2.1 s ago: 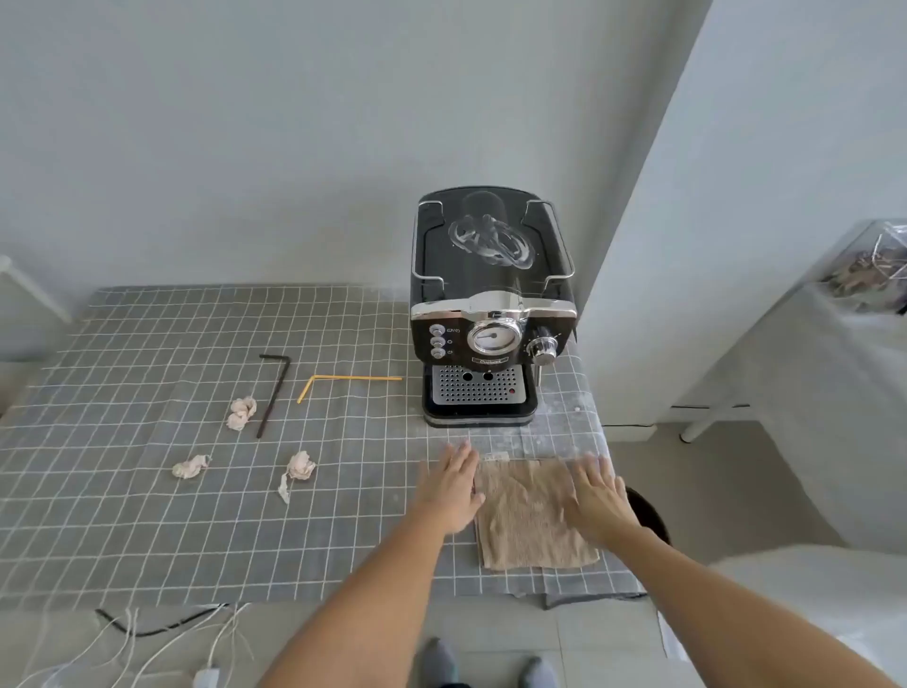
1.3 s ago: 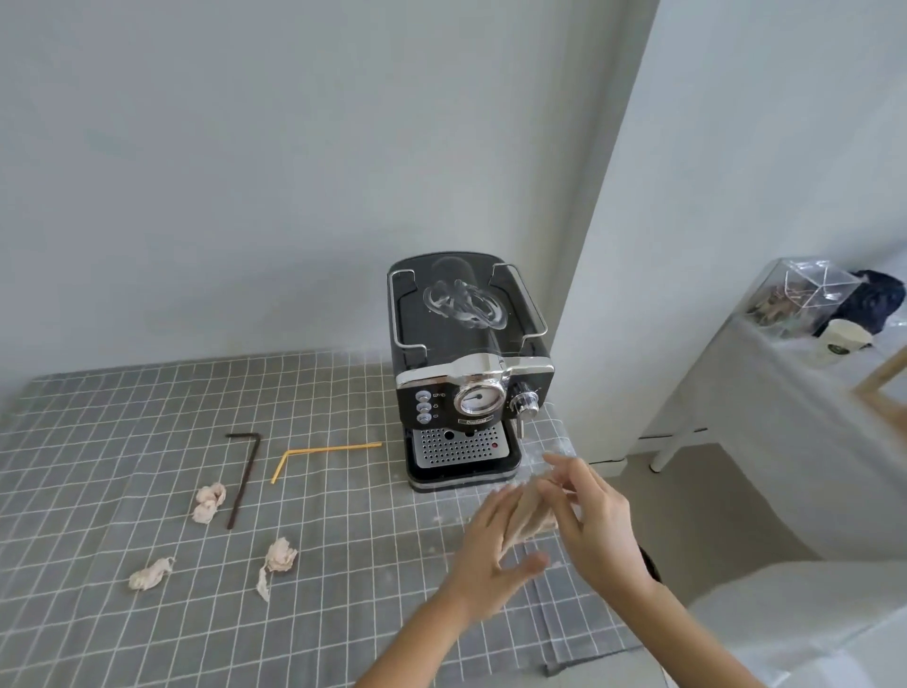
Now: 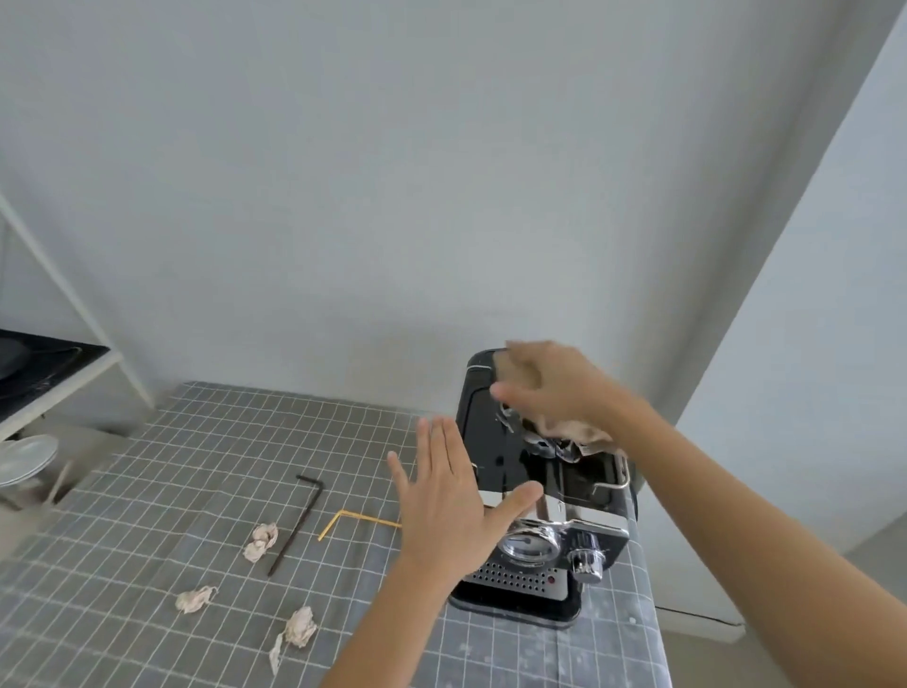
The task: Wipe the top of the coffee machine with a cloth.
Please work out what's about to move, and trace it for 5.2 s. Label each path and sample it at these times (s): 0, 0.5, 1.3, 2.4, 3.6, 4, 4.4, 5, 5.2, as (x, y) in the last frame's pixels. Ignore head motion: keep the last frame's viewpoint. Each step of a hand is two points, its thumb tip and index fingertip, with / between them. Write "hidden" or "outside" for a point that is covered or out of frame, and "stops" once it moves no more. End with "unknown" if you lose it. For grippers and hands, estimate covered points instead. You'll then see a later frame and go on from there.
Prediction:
beige cloth: (560, 418) (549, 412) (556, 416) (553, 421) (586, 392) (556, 406) (542, 410) (536, 445) (590, 421)
left hand: (536, 483)/(443, 414) (544, 493)/(445, 414) (538, 494)/(448, 414) (538, 496)/(449, 416) (542, 496)/(450, 415) (538, 500)/(448, 415) (544, 512)/(450, 414) stops
right hand: (489, 385)/(502, 350) (497, 412)/(476, 397) (491, 417)/(475, 404) (493, 420)/(474, 406) (594, 346)/(601, 306) (522, 403)/(547, 368) (509, 415)/(532, 360) (560, 469)/(523, 462) (581, 375)/(559, 347)

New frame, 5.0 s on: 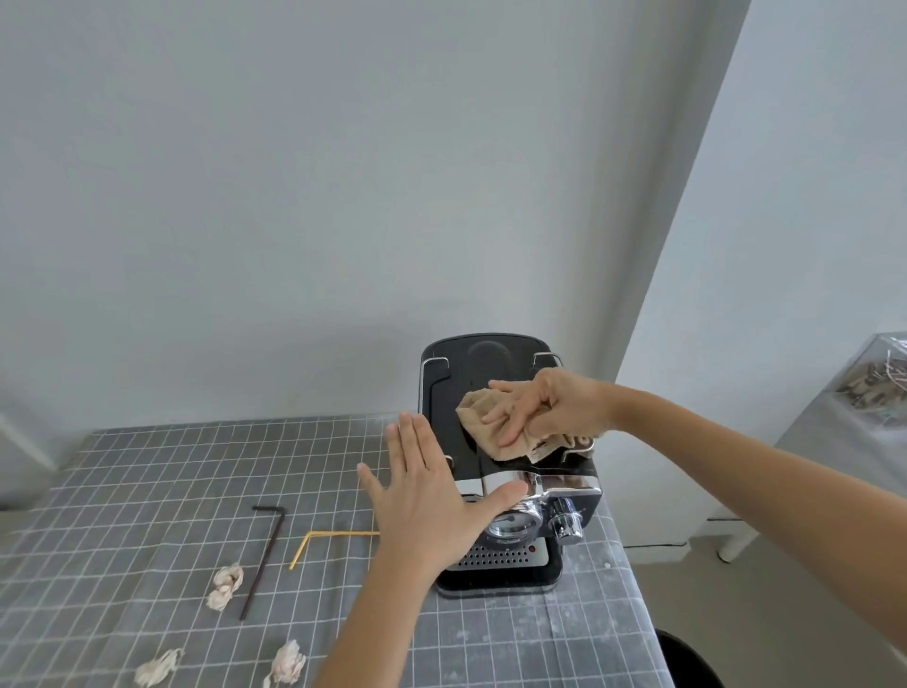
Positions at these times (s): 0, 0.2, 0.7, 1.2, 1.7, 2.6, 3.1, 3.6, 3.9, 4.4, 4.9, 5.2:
beige cloth: (503, 424) (549, 391) (536, 396) (520, 428) (522, 396) (508, 384) (558, 430) (523, 399) (524, 417) (534, 438) (669, 444) (652, 477)
right hand: (530, 441)/(495, 442) (534, 350)/(509, 327) (482, 396)/(528, 375) (485, 392)/(490, 397) (472, 412)/(483, 379) (475, 373)/(474, 340) (541, 414)/(529, 387) (494, 391)/(501, 355) (501, 415)/(498, 382) (512, 423)/(528, 425) (682, 390)/(655, 414) (679, 424)/(676, 426)

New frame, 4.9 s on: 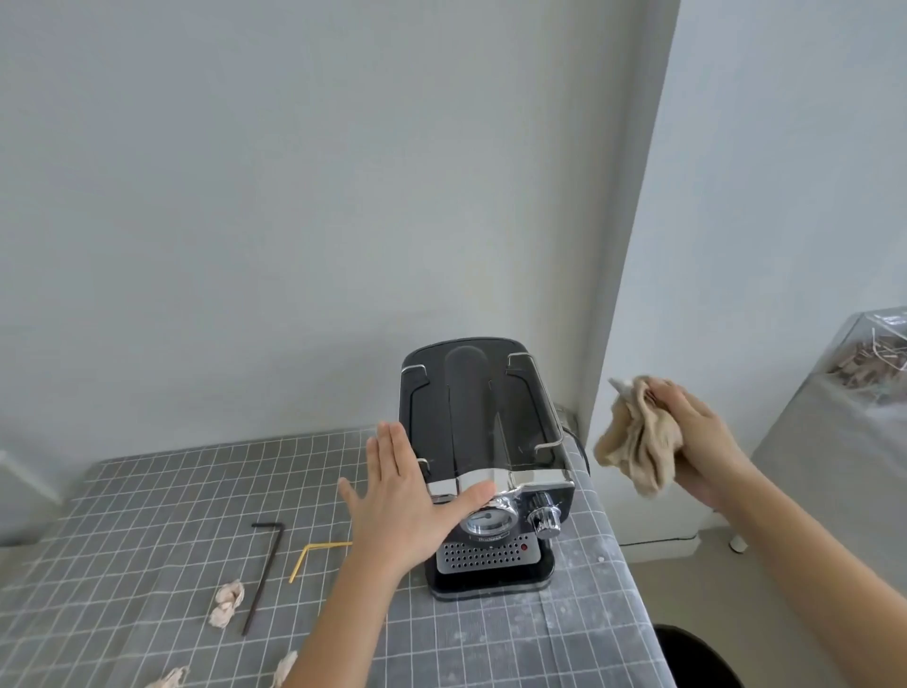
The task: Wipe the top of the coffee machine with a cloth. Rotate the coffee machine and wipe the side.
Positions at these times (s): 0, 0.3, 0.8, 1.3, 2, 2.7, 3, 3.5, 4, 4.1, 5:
beige cloth: (639, 436) (630, 471) (489, 409) (494, 414) (436, 408) (461, 404) (463, 365) (597, 424) (597, 647) (597, 639) (568, 644)
left hand: (493, 483)/(394, 418) (494, 485)/(395, 419) (492, 493)/(395, 422) (493, 489)/(397, 419) (495, 485)/(395, 417) (496, 486)/(396, 418) (497, 487)/(394, 419) (498, 487)/(397, 416) (499, 488)/(396, 424) (499, 489)/(398, 427) (405, 390)/(411, 393)
right hand: (647, 382)/(624, 407) (646, 416)/(645, 418) (459, 422)/(447, 383) (506, 432)/(460, 411) (442, 431)/(408, 408) (463, 433)/(444, 404) (449, 374)/(456, 360) (581, 401)/(563, 381) (588, 662)/(568, 609) outside/(553, 629) (550, 391)/(548, 409)

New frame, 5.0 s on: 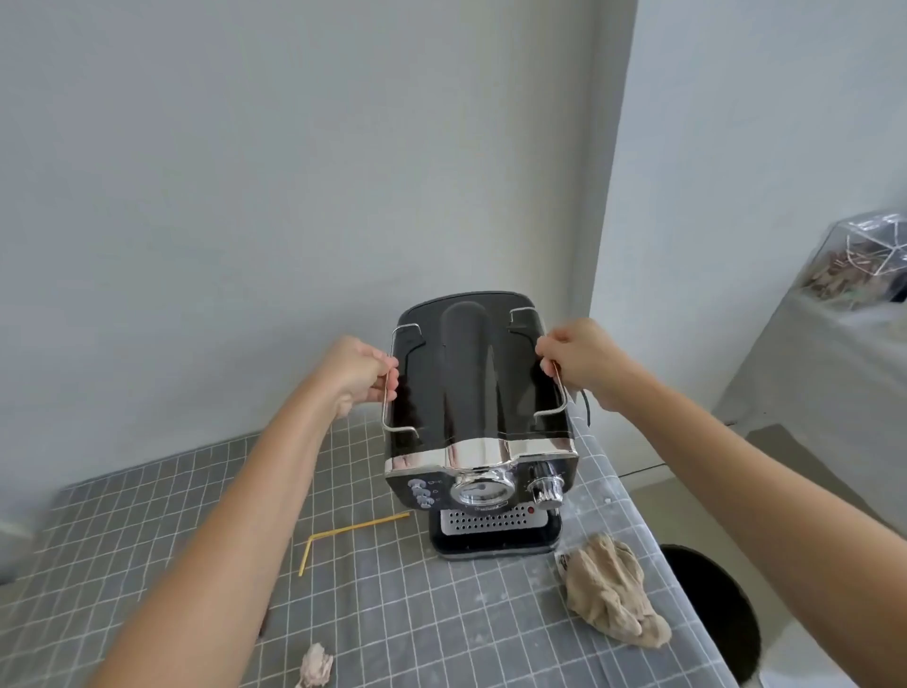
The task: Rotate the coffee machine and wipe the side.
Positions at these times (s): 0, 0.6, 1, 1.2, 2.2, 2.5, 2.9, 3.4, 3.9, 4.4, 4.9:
beige cloth: (609, 590) (609, 590) (609, 590) (609, 590) (590, 589) (641, 594) (617, 489) (637, 489) (627, 534) (618, 573) (618, 563)
black coffee machine: (479, 426) (489, 417) (494, 426) (505, 426) stops
left hand: (388, 367)/(396, 370) (458, 298)/(465, 305) (467, 308)/(477, 321) (510, 332)/(491, 309) (583, 418)/(574, 363) (583, 417)/(575, 369) (581, 418)/(581, 373) stops
right hand: (546, 347)/(547, 367) (487, 441)/(478, 422) (498, 463)/(490, 446) (574, 533)/(563, 533) (560, 616)/(564, 580) (632, 564)/(639, 548) (652, 482)/(621, 465) (654, 490)/(642, 467) (646, 547)/(624, 513) (635, 554)/(618, 554) (558, 551)/(604, 512)

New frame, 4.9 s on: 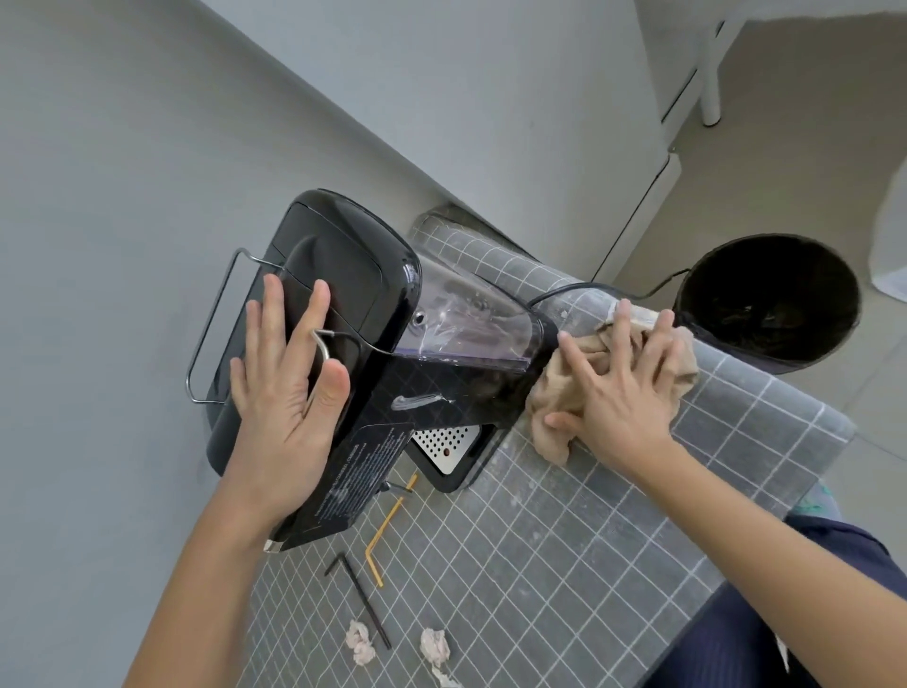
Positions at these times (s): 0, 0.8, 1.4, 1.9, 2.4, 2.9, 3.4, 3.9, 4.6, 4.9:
beige cloth: (602, 380) (454, 314) (516, 357) (538, 361) (500, 400) (441, 391) (457, 341) (500, 289) (537, 351) (523, 315)
left hand: (335, 355)/(322, 278) (320, 357)/(321, 278) (320, 356)/(323, 280) (309, 359)/(320, 279) (301, 356)/(321, 278) (293, 354)/(318, 276) (296, 351)/(321, 277) stops
right hand: (544, 414)/(562, 336) (389, 338)/(395, 264) (483, 344)/(509, 302) (526, 342)/(555, 314) (475, 393)/(519, 363) (385, 415)/(438, 363) (377, 331)/(417, 270) (430, 293)/(439, 246) (499, 326)/(505, 291) (497, 291)/(489, 259)

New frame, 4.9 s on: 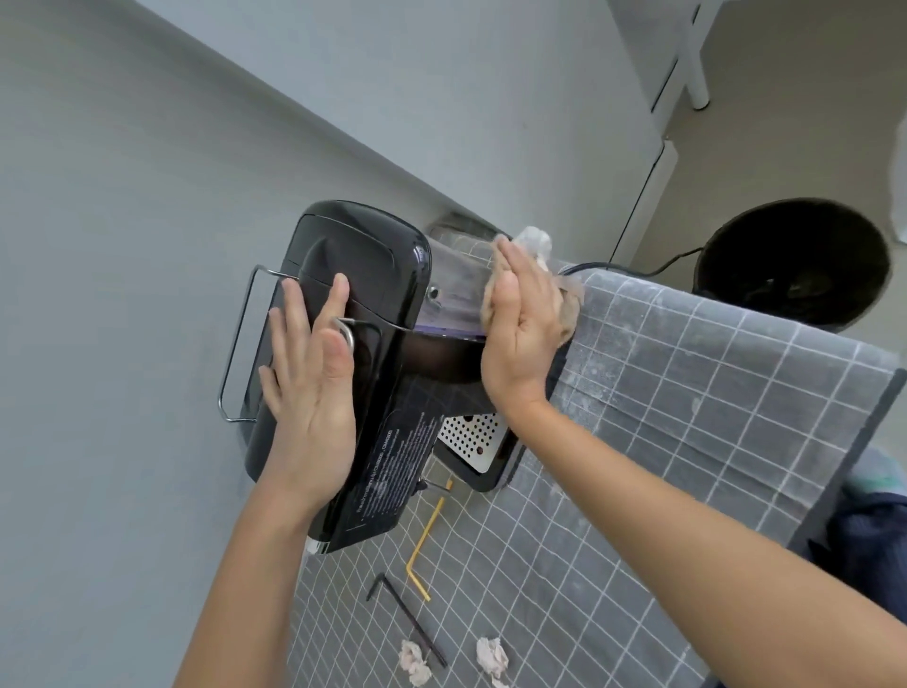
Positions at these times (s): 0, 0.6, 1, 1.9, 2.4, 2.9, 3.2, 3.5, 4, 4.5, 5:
beige cloth: (540, 294) (521, 317) (501, 306) (520, 390) (438, 317) (475, 215) (399, 181) (322, 205) (313, 248) (266, 306) (282, 314)
left hand: (329, 332)/(339, 272) (329, 328)/(338, 270) (328, 327)/(338, 270) (317, 322)/(336, 270) (310, 325)/(332, 265) (304, 322)/(328, 262) (288, 328)/(316, 267) (222, 392)/(227, 361) (224, 491)/(215, 484) (225, 490)/(212, 478) (234, 482)/(217, 474)
right hand: (511, 272)/(499, 245) (473, 299)/(510, 255) (436, 296)/(505, 238) (479, 382)/(527, 344) (363, 359)/(399, 285) (389, 223)/(375, 187) (378, 259)/(361, 228) (334, 242)/(361, 291) (267, 350)/(299, 331) (259, 337)/(280, 340) (319, 335)/(273, 347)

